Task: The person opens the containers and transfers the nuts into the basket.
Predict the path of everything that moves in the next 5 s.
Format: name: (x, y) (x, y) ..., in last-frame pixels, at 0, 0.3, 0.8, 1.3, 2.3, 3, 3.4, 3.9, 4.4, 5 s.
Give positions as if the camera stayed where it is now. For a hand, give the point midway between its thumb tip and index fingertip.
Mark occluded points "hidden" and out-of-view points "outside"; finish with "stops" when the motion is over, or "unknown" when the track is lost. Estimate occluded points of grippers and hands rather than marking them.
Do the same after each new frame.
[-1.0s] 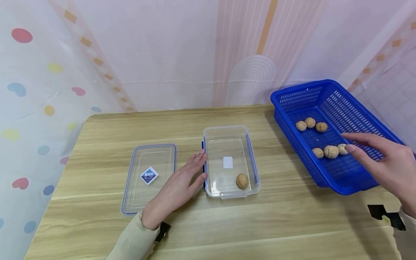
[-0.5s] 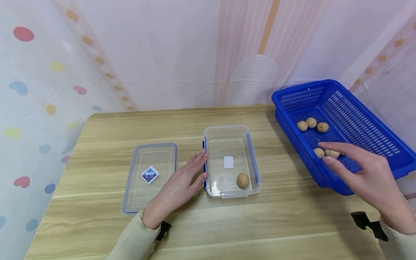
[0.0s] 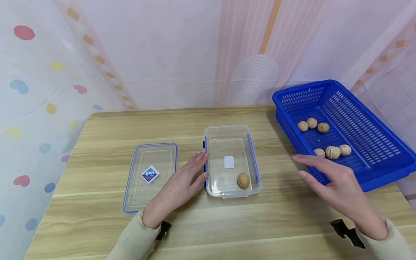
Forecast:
tan walnut: (243, 181) (243, 181) (243, 181) (243, 181) (243, 181) (242, 181) (241, 180) (243, 178) (244, 175) (256, 170)
right hand: (286, 166) (267, 171) (246, 174) (237, 174) (232, 179) (232, 181) (230, 179) (232, 178) (234, 174) (246, 171)

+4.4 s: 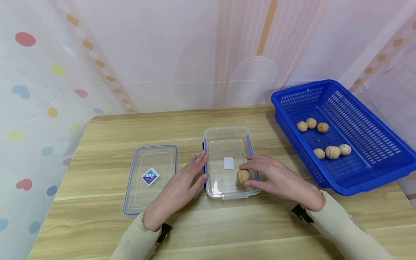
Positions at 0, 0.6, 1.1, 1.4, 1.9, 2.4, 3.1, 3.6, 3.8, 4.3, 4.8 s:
tan walnut: (244, 176) (255, 171) (271, 168) (281, 165) (300, 161) (318, 157) (337, 153) (338, 157) (336, 159) (331, 161) (328, 164)
right hand: (233, 175) (245, 172) (260, 168) (271, 166) (288, 162) (305, 157) (325, 150) (329, 155) (326, 157) (319, 159) (316, 162)

